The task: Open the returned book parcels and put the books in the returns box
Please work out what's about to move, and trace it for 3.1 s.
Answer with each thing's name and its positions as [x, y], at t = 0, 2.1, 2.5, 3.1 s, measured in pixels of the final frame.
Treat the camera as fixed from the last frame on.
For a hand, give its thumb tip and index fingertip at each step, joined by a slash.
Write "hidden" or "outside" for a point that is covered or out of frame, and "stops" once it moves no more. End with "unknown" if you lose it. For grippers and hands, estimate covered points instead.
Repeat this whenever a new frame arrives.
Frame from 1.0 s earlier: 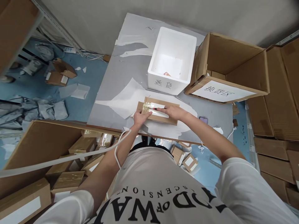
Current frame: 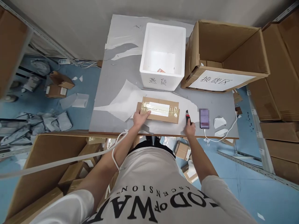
small taped cardboard box with label: [159, 110] [195, 173] hidden hidden
right hand: [187, 125]/[189, 119] [212, 205]/[204, 192] [214, 171]/[211, 163] [189, 125]/[190, 115]

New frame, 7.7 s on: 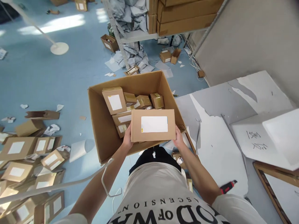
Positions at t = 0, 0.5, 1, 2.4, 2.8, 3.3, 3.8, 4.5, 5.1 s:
brown cardboard parcel with white label: [153, 125] [199, 134] [232, 163] [231, 160] [234, 162] [227, 159] [230, 160] [230, 158] [232, 158]
left hand: [134, 125]/[137, 122] [184, 122]/[184, 120] unknown
right hand: [175, 125]/[171, 121] [220, 152]/[214, 144] [251, 192]/[244, 181] [231, 182]/[228, 176] [245, 182]/[234, 186] [238, 186]/[230, 177] unknown

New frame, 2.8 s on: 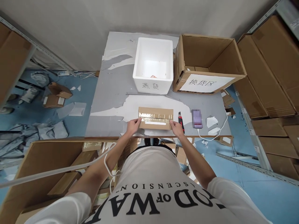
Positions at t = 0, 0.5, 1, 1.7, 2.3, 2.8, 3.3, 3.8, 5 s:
left hand: [141, 118]/[141, 123] [136, 121]/[137, 118] [141, 124]/[142, 123] [140, 115]/[141, 119] [143, 124]/[143, 122] [142, 111]/[138, 119] [137, 114]/[139, 116] [141, 122]/[142, 121] [140, 123]/[140, 121]
right hand: [170, 120]/[172, 128] [175, 123]/[171, 122] unknown

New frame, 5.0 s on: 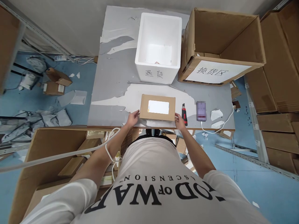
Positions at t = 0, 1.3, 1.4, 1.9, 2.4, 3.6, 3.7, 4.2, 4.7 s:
brown cardboard parcel with white label: [157, 108] [159, 104] [159, 104] [159, 104] [159, 103] [160, 104] [161, 103] [161, 105] [163, 107]
red and black utility knife: [184, 114] [184, 114] [184, 114] [184, 111] [157, 99] [178, 104] [185, 104] [191, 111] [197, 112]
left hand: [142, 114]/[142, 112] [149, 109]/[145, 108] [148, 109]/[145, 108] [148, 108]/[145, 107] [148, 109]/[142, 104] [148, 107]/[144, 104] [148, 107]/[144, 104] [150, 107]/[141, 102] [159, 113]/[162, 99]
right hand: [173, 118]/[173, 113] [192, 110]/[195, 110] [195, 114]/[200, 112] [179, 118]/[185, 113] [164, 105]/[157, 99] [188, 106]/[174, 103] [197, 108]/[181, 104] [199, 115]/[188, 111] [200, 117]/[199, 112]

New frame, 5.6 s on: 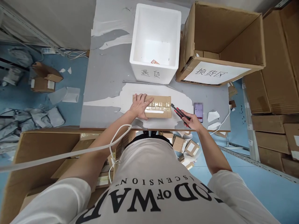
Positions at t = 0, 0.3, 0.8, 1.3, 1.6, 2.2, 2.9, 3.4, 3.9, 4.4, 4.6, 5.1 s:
left hand: [149, 117]/[153, 99] [147, 118]/[153, 99] [150, 110]/[150, 94] [136, 97]/[137, 95] [133, 98]/[136, 98] [141, 120]/[142, 118] [145, 89]/[147, 87] [136, 92]/[138, 91] [134, 118]/[133, 115] [151, 117]/[148, 97] [152, 118]/[149, 96] unknown
right hand: [182, 118]/[180, 110] [182, 125]/[180, 117] [184, 117]/[187, 112] [173, 120]/[177, 113] [169, 113]/[168, 108] [163, 93]/[160, 90] [161, 129]/[164, 122] [168, 116]/[166, 114] [166, 100]/[163, 97] [176, 123]/[181, 117] [178, 118]/[181, 109] [178, 119]/[179, 110]

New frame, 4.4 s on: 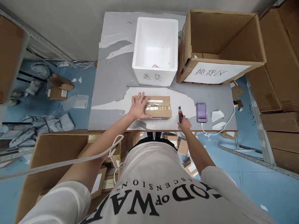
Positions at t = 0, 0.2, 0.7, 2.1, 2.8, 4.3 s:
red and black utility knife: [181, 116] [182, 111] [178, 113] [190, 120] hidden [178, 119]
right hand: [179, 123]/[183, 117] [180, 118]/[183, 109] [179, 118]/[180, 110] [189, 125]/[193, 118] [164, 108]/[167, 97] [162, 128]/[158, 122]

